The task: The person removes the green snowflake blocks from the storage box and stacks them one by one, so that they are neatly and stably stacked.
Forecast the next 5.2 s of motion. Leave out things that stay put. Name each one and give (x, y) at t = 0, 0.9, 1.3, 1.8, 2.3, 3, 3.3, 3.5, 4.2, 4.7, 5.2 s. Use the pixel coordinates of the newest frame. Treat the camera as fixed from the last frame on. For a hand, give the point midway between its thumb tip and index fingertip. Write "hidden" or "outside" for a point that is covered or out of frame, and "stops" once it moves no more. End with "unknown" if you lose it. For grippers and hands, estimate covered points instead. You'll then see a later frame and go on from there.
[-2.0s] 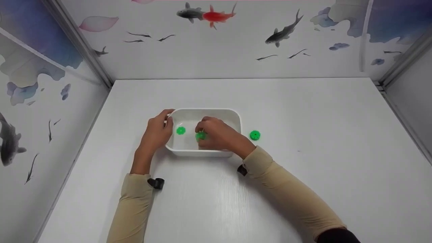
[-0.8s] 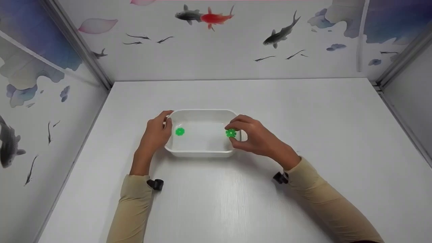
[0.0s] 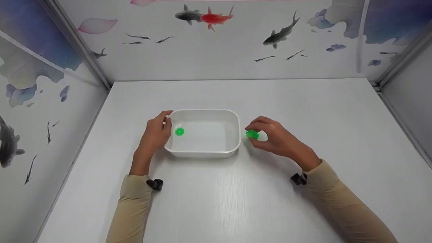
right hand: (251, 137) (256, 136) (255, 137) (254, 136) (254, 137) (255, 137) (253, 131) (251, 124) (227, 123) (214, 126) (204, 129)

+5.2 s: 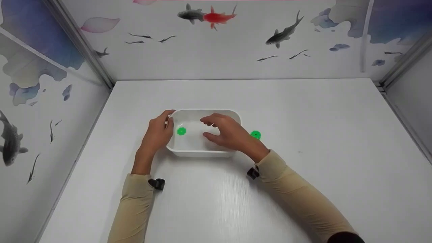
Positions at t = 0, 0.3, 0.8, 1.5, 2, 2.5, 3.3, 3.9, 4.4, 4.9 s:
green snowflake block: (182, 131) (182, 131) (182, 131) (182, 131) (182, 134) (185, 139) (193, 144) stops
right hand: (206, 129) (199, 131) (191, 133) (189, 137) (187, 138) (189, 141) (197, 143) stops

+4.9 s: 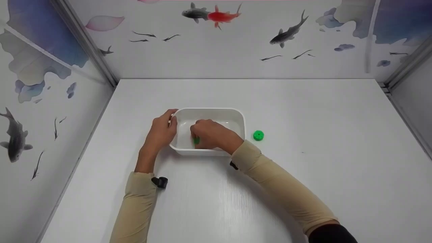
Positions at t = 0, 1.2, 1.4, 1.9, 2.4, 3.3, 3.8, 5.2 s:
green snowflake block: (196, 140) (208, 133) (213, 133) (225, 133) (238, 133) (261, 132) (260, 133) (258, 134)
right hand: (200, 143) (209, 136) (215, 136) (228, 136) (240, 137) (261, 135) (260, 136) (258, 138)

